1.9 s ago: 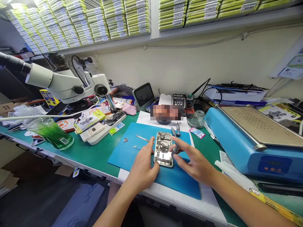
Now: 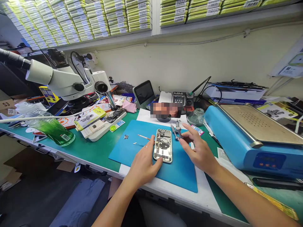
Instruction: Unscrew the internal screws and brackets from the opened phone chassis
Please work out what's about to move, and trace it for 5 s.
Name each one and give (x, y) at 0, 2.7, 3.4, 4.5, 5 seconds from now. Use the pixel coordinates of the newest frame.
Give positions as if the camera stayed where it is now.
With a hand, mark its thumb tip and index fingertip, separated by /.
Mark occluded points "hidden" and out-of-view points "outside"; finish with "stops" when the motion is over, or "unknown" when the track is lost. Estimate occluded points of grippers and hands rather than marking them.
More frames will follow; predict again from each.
gray precision screwdriver: (179, 131) (215, 195) (188, 131) (181, 132) (184, 141)
right hand: (181, 138)/(180, 124) (187, 175)/(182, 166) (180, 137)/(178, 132) (174, 137)/(174, 130) (176, 141)/(175, 134)

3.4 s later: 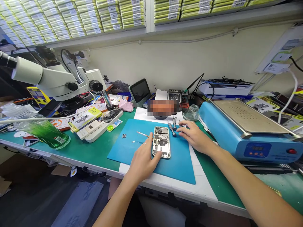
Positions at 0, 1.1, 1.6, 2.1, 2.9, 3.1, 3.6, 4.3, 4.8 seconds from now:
white cigarette: (142, 134) (143, 134) (143, 133) (142, 133) (142, 134) (138, 132) (112, 124) (115, 125) (142, 124)
gray precision screwdriver: (185, 127) (179, 128) (182, 137) stops
small metal bracket: (124, 136) (124, 136) (124, 136) (124, 136) (124, 136) (124, 136) (124, 135) (126, 135) (155, 133)
left hand: (159, 150)/(151, 132) (160, 149)/(152, 132) (160, 150)/(152, 132) (159, 151)/(152, 132) (161, 154)/(152, 130) (156, 150)/(147, 130) (128, 133)/(123, 126) (132, 131)/(129, 125) (156, 129)/(152, 120)

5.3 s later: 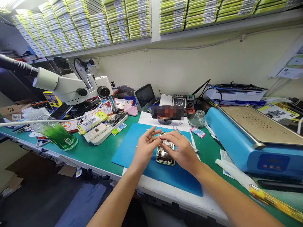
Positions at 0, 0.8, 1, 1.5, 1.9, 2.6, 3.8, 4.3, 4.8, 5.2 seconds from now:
small metal bracket: (160, 140) (158, 142) (158, 143) (159, 143) (159, 144) (158, 153) (159, 153) (160, 153) hidden hidden
left hand: (161, 136)/(157, 127) (160, 138)/(155, 127) (159, 140)/(153, 126) (161, 143)/(155, 125) (160, 141)/(155, 126) (159, 143)/(156, 134) stops
right hand: (161, 143)/(158, 139) (161, 145)/(156, 139) (161, 146)/(154, 140) (161, 145)/(158, 138) (160, 146)/(157, 144) (156, 153)/(158, 152) (159, 153)/(157, 154) (159, 153)/(158, 152) (158, 155)/(157, 151) (158, 156)/(157, 151)

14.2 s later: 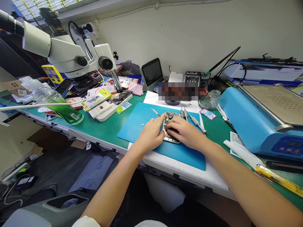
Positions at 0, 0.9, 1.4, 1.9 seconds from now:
white cigarette: (155, 112) (146, 117) (97, 163) hidden
left hand: (168, 129)/(167, 121) (157, 133)/(159, 120) (104, 171)/(109, 166) (94, 172)/(95, 177)

